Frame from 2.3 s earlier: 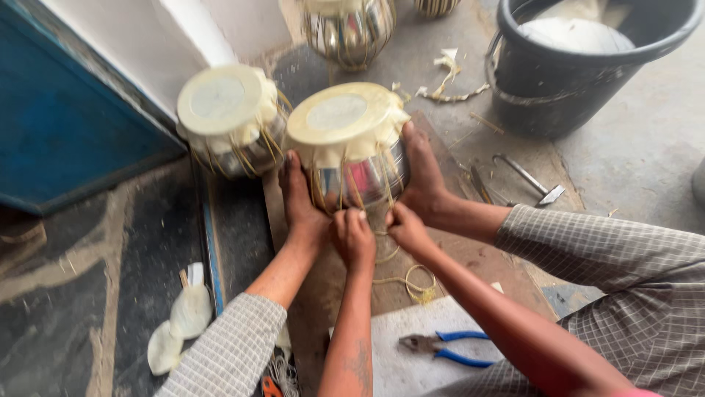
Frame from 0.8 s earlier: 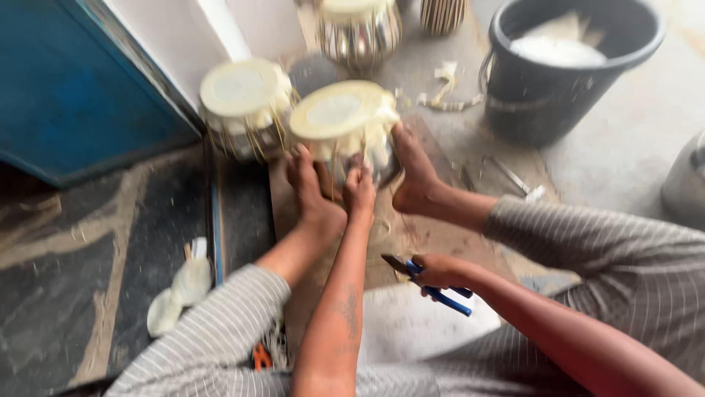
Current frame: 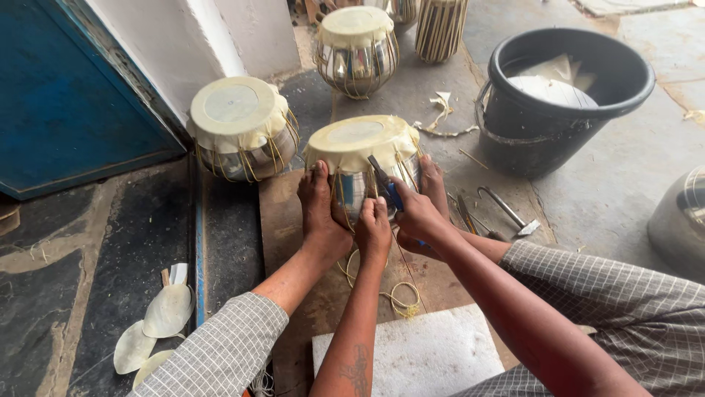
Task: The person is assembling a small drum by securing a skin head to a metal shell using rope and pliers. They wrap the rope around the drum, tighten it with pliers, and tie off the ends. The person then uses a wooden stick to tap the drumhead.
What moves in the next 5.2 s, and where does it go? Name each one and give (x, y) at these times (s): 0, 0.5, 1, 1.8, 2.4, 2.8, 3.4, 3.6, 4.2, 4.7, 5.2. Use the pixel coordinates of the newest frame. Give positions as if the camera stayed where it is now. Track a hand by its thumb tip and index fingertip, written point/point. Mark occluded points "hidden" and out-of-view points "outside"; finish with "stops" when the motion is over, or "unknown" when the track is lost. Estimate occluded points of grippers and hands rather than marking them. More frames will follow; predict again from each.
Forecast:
steel drum with cream skin head: (361, 165) (363, 168) (362, 160) (357, 158) (363, 159) (352, 159) (373, 158) (372, 155) (370, 158) (361, 155) (358, 151)
blue-handled pliers: (391, 192) (389, 192) (394, 179) (392, 194) (428, 341) (428, 341) (428, 341) (428, 341) (428, 341) (428, 341) (421, 254)
yellow lacing rope: (369, 215) (369, 213) (370, 201) (363, 212) (370, 222) (361, 226) (384, 230) (384, 231) (376, 212) (369, 249) (366, 219)
left hand: (353, 211)/(319, 167) (357, 212)/(319, 168) (365, 204)/(319, 155) (364, 197)/(312, 140) (359, 202)/(318, 156) (355, 191)/(310, 156) (372, 190)/(333, 151) (372, 194)/(331, 152) (353, 181)/(352, 183) (363, 182)/(367, 185) (375, 187)/(367, 190)
right hand: (400, 214)/(394, 178) (395, 209)/(394, 174) (391, 189)/(398, 185) (384, 200)/(387, 201) (356, 230)/(358, 230) (364, 218)/(368, 214) (388, 230)/(387, 226) (388, 246)/(390, 241) (381, 188)/(393, 176) (407, 302)/(403, 293) (413, 265)/(411, 262)

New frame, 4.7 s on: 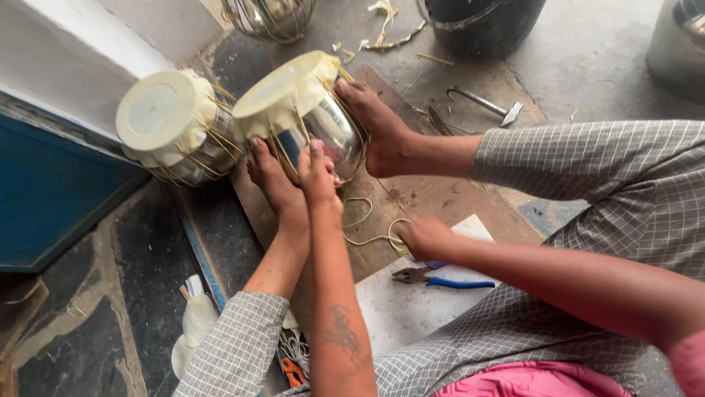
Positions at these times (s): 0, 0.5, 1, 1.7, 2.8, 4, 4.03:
steel drum with cream skin head: (300, 116) (293, 114) (280, 115) (277, 118) (287, 126) (301, 127) (301, 126)
blue-handled pliers: (434, 277) (397, 197) (334, 136) (325, 120) (432, 286) stops
yellow lacing rope: (347, 210) (330, 181) (313, 161) (310, 163) (319, 189) (357, 189) (357, 183)
left hand: (313, 144)/(322, 144) (326, 145)/(321, 151) (303, 158)/(242, 142) (305, 154)/(232, 134) (273, 158)/(231, 147) (307, 165)/(256, 140) (309, 168)/(253, 142)
right hand: (408, 243)/(402, 235) (395, 210)/(394, 206) (345, 150)/(341, 120) (330, 138)/(339, 138) (331, 184)/(335, 176) (373, 211)/(369, 202) (370, 210)/(364, 199)

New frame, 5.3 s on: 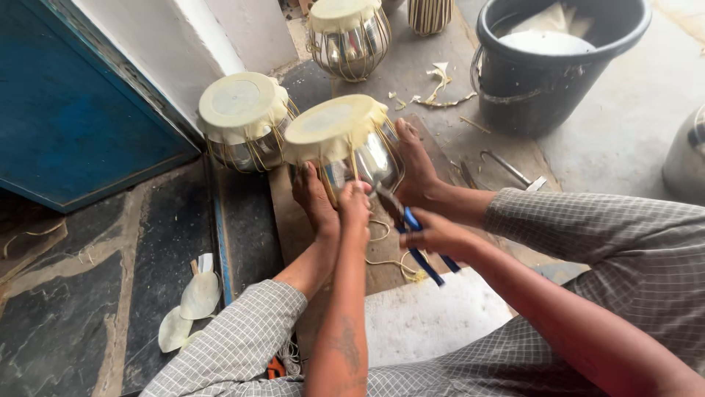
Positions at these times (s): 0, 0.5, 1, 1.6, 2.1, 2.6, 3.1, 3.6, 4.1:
steel drum with cream skin head: (343, 146) (338, 142) (333, 130) (328, 139) (338, 138) (341, 137) (346, 136) (338, 150) (348, 138)
blue-handled pliers: (411, 227) (376, 177) (369, 147) (393, 212) (432, 320) stops
yellow lacing rope: (359, 196) (356, 195) (349, 178) (341, 188) (357, 198) (357, 200) (361, 202) (371, 210) (371, 179)
left hand: (353, 180)/(352, 181) (351, 186)/(298, 158) (348, 171)/(291, 136) (351, 176)/(287, 139) (346, 179)/(298, 151) (331, 157)/(296, 136) (345, 167)/(299, 138) (326, 170)/(303, 153) (356, 180)/(310, 151)
right hand: (400, 244)/(399, 228) (379, 195)/(380, 169) (350, 188)/(355, 183) (351, 201)/(364, 196) (363, 213)/(360, 207) (354, 211)/(350, 209) (355, 218)/(354, 209) (380, 242)/(381, 232) (373, 188)/(377, 175)

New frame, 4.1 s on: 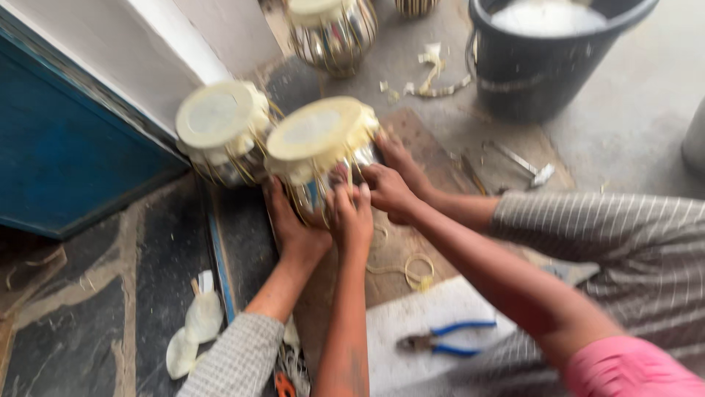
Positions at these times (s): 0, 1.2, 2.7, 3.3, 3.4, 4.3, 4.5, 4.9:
steel drum with cream skin head: (324, 154) (321, 160) (308, 164) (309, 164) (312, 162) (310, 161) (314, 162) (324, 158)
blue-handled pliers: (439, 340) (383, 212) (347, 163) (399, 232) (431, 299) (444, 325) stops
yellow lacing rope: (355, 196) (338, 206) (332, 210) (328, 217) (328, 219) (335, 224) (334, 230) (358, 225)
left hand: (333, 208)/(279, 181) (339, 196)/(349, 199) (319, 200)/(262, 172) (335, 205)/(261, 171) (333, 206)/(265, 172) (307, 193)/(265, 178) (294, 195)/(266, 185) (320, 194)/(276, 175)
right hand: (360, 201)/(363, 185) (387, 221)/(383, 202) (357, 172)/(358, 165) (381, 210)/(383, 203) (362, 219)/(366, 215) (361, 173)/(367, 160) (366, 190)/(359, 181) (373, 240)/(376, 233)

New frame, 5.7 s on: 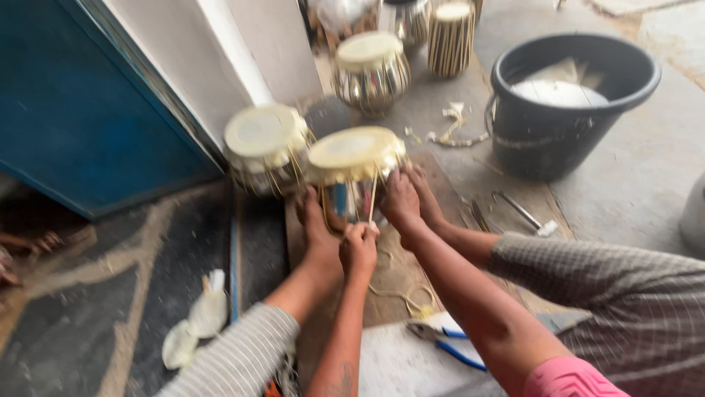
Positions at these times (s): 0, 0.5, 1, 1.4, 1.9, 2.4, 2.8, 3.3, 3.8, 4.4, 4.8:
steel drum with cream skin head: (355, 174) (344, 184) (363, 172) (354, 176) (351, 170) (347, 167) (349, 172) (352, 170) (364, 169) (357, 173) (353, 183)
blue-handled pliers: (443, 341) (443, 341) (435, 319) (405, 229) (379, 187) (373, 176) (387, 206) (427, 368) stops
yellow lacing rope: (369, 227) (382, 232) (366, 215) (363, 219) (364, 209) (358, 212) (358, 220) (363, 228) (373, 233) (375, 237) (381, 247)
left hand: (373, 226)/(374, 233) (381, 210)/(381, 216) (372, 201)/(372, 203) (320, 186)/(328, 189) (358, 204)/(319, 179) (359, 203)/(314, 165) (355, 199)/(313, 168) (339, 188)/(316, 175) (357, 190)/(329, 168) (359, 202)/(322, 175) (322, 189)/(315, 187)
right hand: (383, 191)/(392, 178) (395, 296)/(390, 272) (413, 315)/(418, 321) (400, 244)/(398, 207) (377, 202)/(386, 169) (371, 191)/(376, 199) (371, 209)/(375, 212) (377, 242)/(382, 240) (369, 244)/(373, 244) (385, 235)/(381, 243) (390, 256)/(390, 263)

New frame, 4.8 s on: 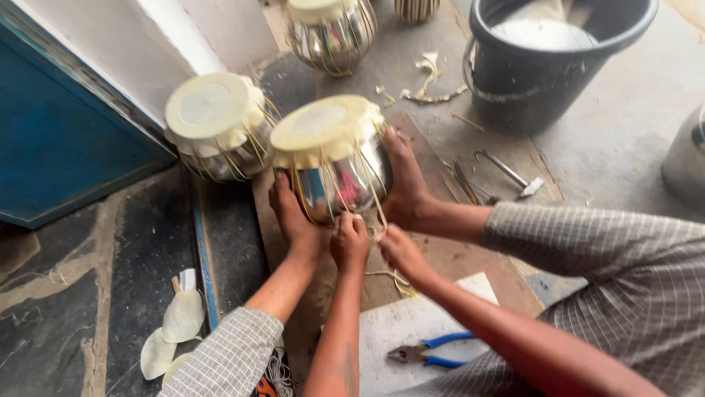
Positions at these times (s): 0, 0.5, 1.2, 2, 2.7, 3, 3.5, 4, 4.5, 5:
steel drum with cream skin head: (331, 157) (330, 146) (328, 155) (328, 153) (325, 146) (318, 147) (317, 141) (329, 142) (319, 146) (331, 153)
blue-handled pliers: (430, 352) (430, 352) (419, 301) (408, 243) (356, 160) (353, 154) (351, 151) (417, 317) (421, 326) (421, 326)
yellow lacing rope: (369, 226) (362, 194) (348, 206) (331, 198) (345, 190) (336, 193) (336, 194) (343, 204) (343, 209) (350, 217)
left hand: (294, 171)/(287, 167) (339, 192)/(287, 166) (327, 193)/(287, 168) (274, 162)/(300, 165) (337, 182)/(282, 155) (325, 179)/(274, 153) (337, 184)/(272, 150) (285, 158)/(284, 149) (323, 180)/(276, 156) (318, 179)/(279, 159)
right hand: (380, 231)/(381, 239) (357, 159)/(366, 150) (411, 338)/(411, 321) (348, 198)/(356, 194) (367, 176)/(365, 134) (365, 167)/(362, 144) (354, 205)/(355, 195) (358, 200)/(360, 198) (354, 220)/(351, 208) (347, 227)/(346, 217)

